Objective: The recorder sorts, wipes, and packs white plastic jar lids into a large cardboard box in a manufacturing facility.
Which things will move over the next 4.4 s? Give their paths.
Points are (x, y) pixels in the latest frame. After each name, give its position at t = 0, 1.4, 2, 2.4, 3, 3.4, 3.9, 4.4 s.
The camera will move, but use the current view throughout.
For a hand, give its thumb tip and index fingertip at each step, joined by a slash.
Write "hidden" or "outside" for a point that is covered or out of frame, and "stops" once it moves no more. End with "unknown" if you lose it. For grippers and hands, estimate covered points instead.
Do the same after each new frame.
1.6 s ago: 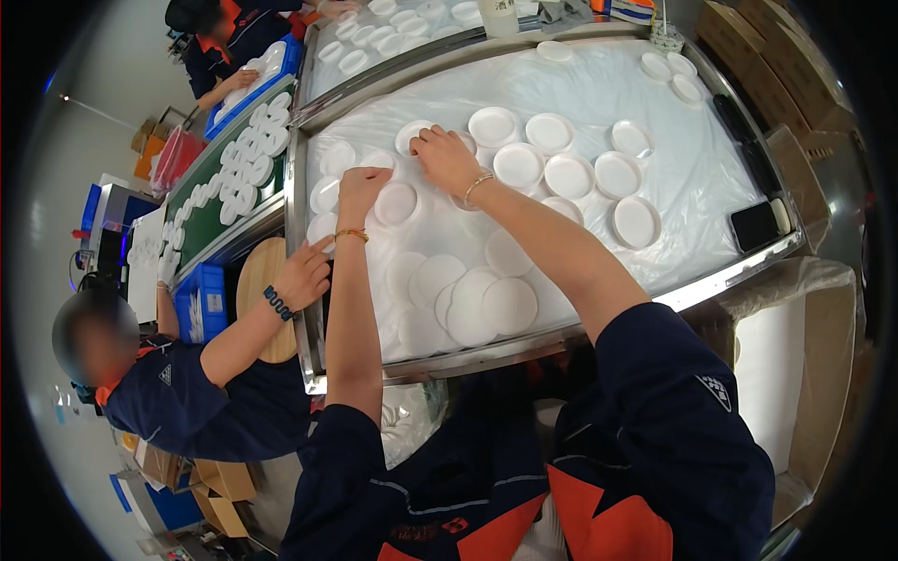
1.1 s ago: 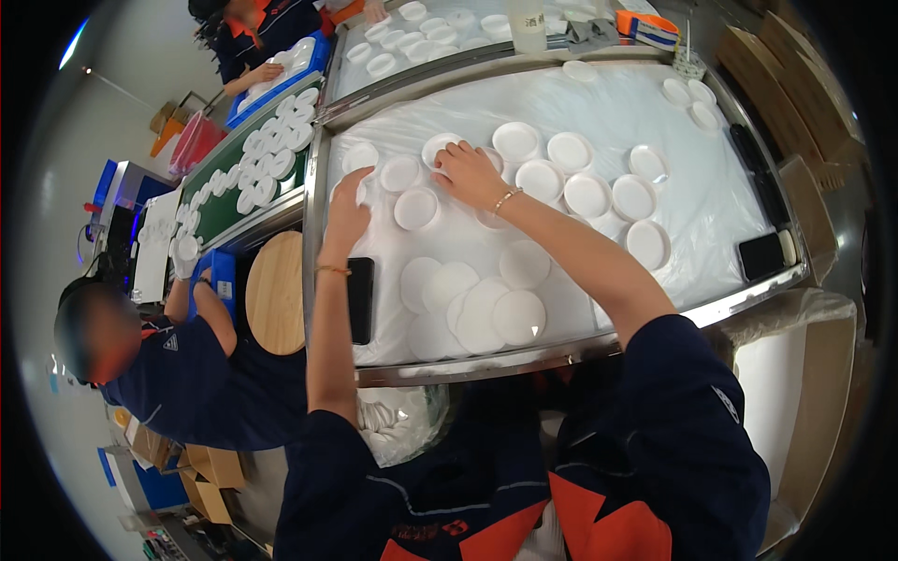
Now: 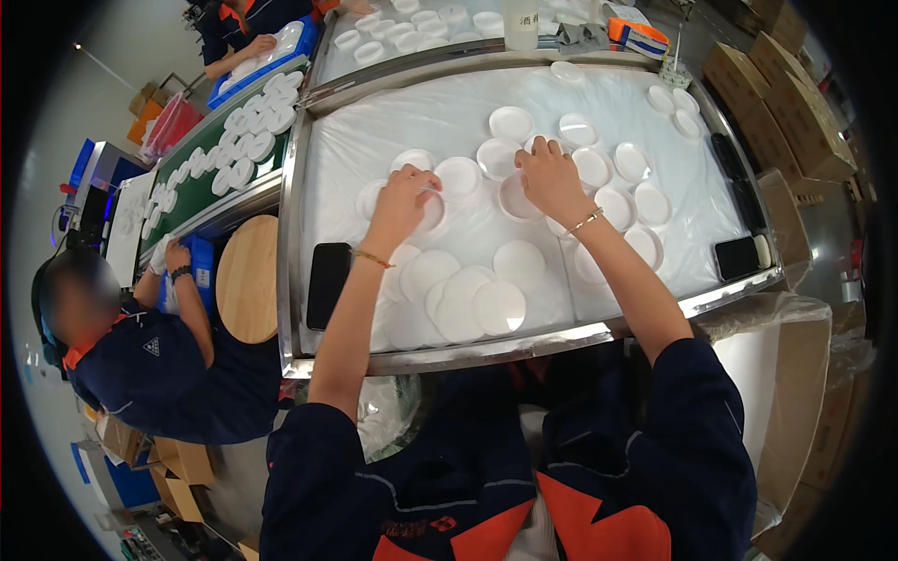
bunch of four white jar lids: (417, 189) (436, 196) stops
left hand: (424, 195)/(432, 189) (434, 208)/(450, 202) stops
right hand: (528, 176)/(519, 163) (509, 194)/(509, 191) stops

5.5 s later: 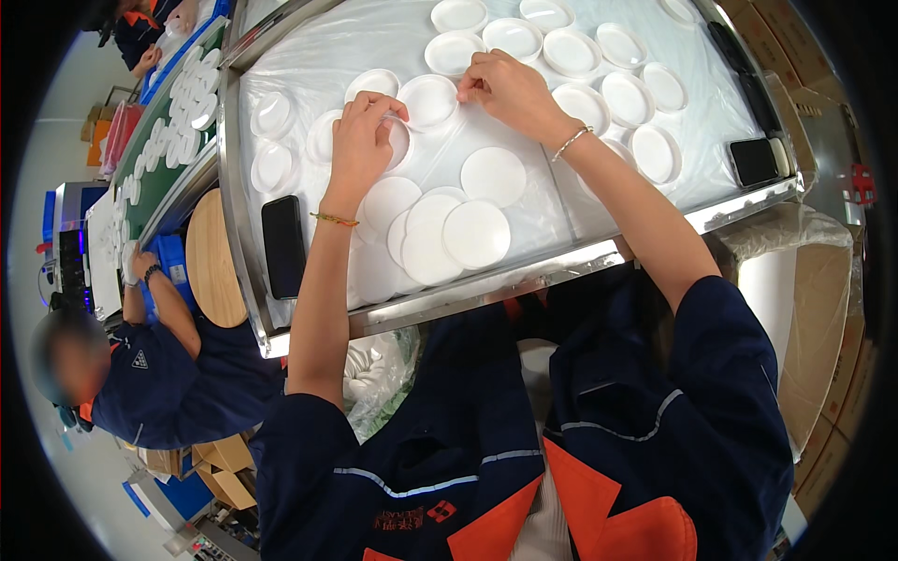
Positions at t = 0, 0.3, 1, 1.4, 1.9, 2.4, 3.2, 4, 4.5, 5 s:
gray wiping cloth: hidden hidden outside outside outside outside outside (481, 2) stops
left hand: (384, 127)/(401, 118) (387, 122)/(404, 112) (455, 126)/(446, 124) (459, 131)/(450, 130) (451, 120)/(447, 121) (448, 116)/(443, 117) (443, 115)/(438, 117) (439, 115)/(439, 116) (446, 115)/(438, 110) (449, 117)/(442, 116)
right hand: (470, 92)/(472, 97) (473, 82)/(475, 86) outside outside (500, 12)/outside (470, 87)/(469, 76) (455, 86)/(464, 81) (454, 89)/(462, 83) (458, 88)/(459, 80) (457, 91)/(454, 87)

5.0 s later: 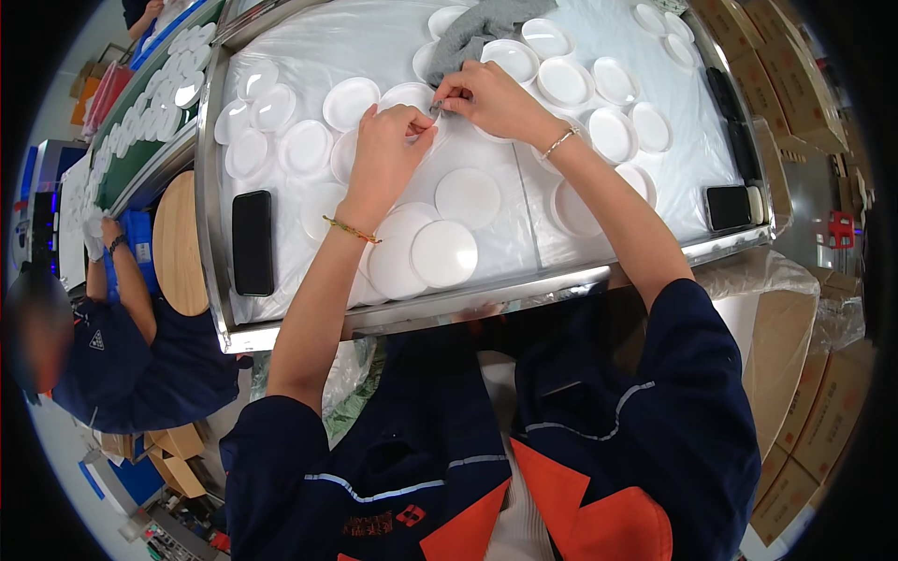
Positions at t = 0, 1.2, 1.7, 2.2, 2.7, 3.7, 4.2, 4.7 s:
gray wiping cloth: (480, 25) (476, 33) (476, 34) (475, 33) (474, 36) stops

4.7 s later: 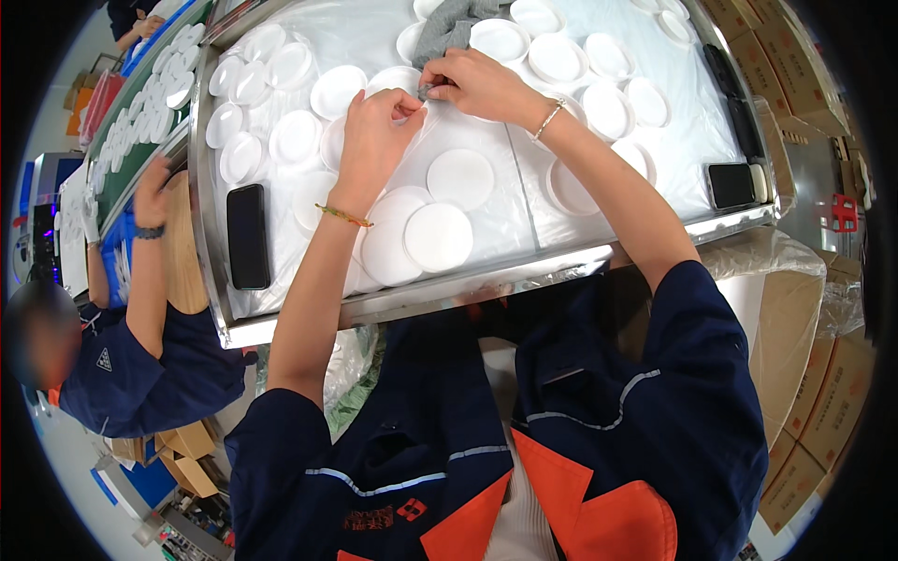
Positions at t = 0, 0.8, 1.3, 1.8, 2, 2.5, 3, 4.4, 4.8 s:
gray wiping cloth: (459, 20) outside outside stops
stack of flat white discs: (410, 226) (410, 226) (410, 226) (416, 221) (415, 222) (289, 359) (306, 381) hidden hidden
bunch of four white jar lids: (345, 115) (346, 118) (346, 118) (346, 118) (346, 118) (346, 118) (338, 140) (551, 145) (692, 268)
bunch of four white jar lids: hidden (256, 104) (256, 104) (256, 104) (256, 104) (256, 104) (256, 104) (270, 87) (400, 123)
left hand: (424, 113)/(415, 113) (426, 117)/(420, 117) (337, 185)/(300, 168) (425, 239)/(392, 183) (416, 251)/(400, 193) (278, 374)/(269, 350) (297, 368)/(311, 380) (283, 91)/(281, 71) (386, 128)/(413, 104)
right hand: (435, 87)/(432, 84) outside (472, 139)/(477, 131) (451, 239)/(417, 177) (447, 211)/(419, 157) (412, 134)/(372, 91) (391, 109)/(344, 111) (546, 192)/(558, 137) (702, 313)/(685, 262)

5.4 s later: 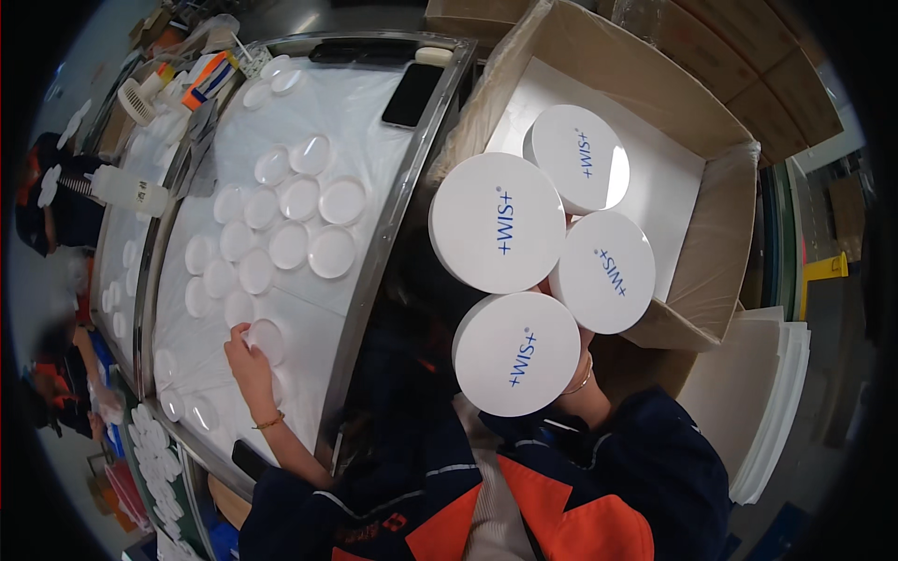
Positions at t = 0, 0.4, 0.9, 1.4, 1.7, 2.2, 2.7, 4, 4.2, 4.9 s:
bunch of four white jar lids: (547, 252) (562, 210) (650, 184) (654, 224) (657, 232) (631, 232) (630, 231) hidden hidden hidden
bunch of four white jar lids: (258, 348) (227, 368) (446, 245) (488, 226) (544, 167) (576, 195) (541, 177) (523, 167) stops
bunch of four white jar lids: (314, 224) (314, 224) (314, 224) (314, 224) (314, 224) (314, 224) (314, 224) (314, 224) (315, 218) (504, 155)
bunch of four white jar lids: (250, 236) (250, 236) (250, 236) (250, 236) (250, 236) (250, 236) (250, 236) (250, 236) (251, 228) (277, 282)
left hand: (252, 349)/(248, 326) (226, 369)/(208, 350) (306, 300)/(290, 269) (410, 227)/(421, 193) (533, 161)/(536, 135) (582, 199)/(594, 194) (540, 157)/(541, 146) (252, 263)/(232, 234) (256, 253)/(253, 221) (277, 287)/(282, 274)
right hand: (580, 269)/(532, 245) (587, 229)/(538, 206) (655, 196)/(652, 163) (665, 231)/(665, 206) (650, 253)/(655, 242) (616, 260)/(615, 253) (643, 228)/(648, 204) (372, 223)/(315, 189) (337, 221)/(288, 218) (566, 165)/(491, 132)

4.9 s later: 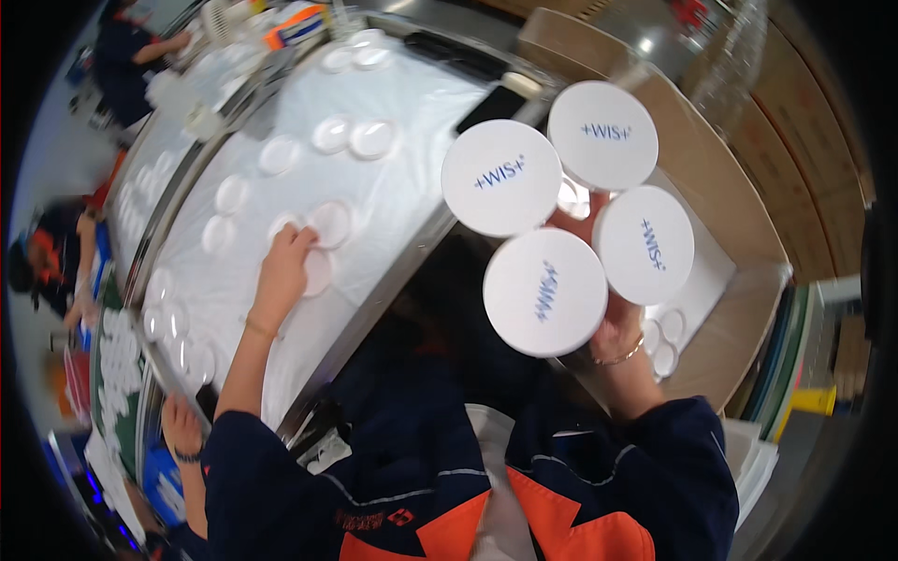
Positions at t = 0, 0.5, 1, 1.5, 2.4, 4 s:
bunch of four white jar lids: (572, 213) (618, 273) (632, 263) (674, 234) (636, 247) (656, 278)
bunch of four white jar lids: (306, 245) (329, 241) (333, 237) (270, 230) hidden (525, 284)
left hand: (303, 251)/(313, 240) (315, 250)/(326, 240) (318, 250)/(327, 238) (288, 249)/(268, 226) unknown
right hand: (625, 244)/(567, 186) (657, 337)/(615, 270) (680, 308)/(631, 244) (669, 247)/(675, 221) (634, 246)/(636, 229) (644, 287)/(657, 271)

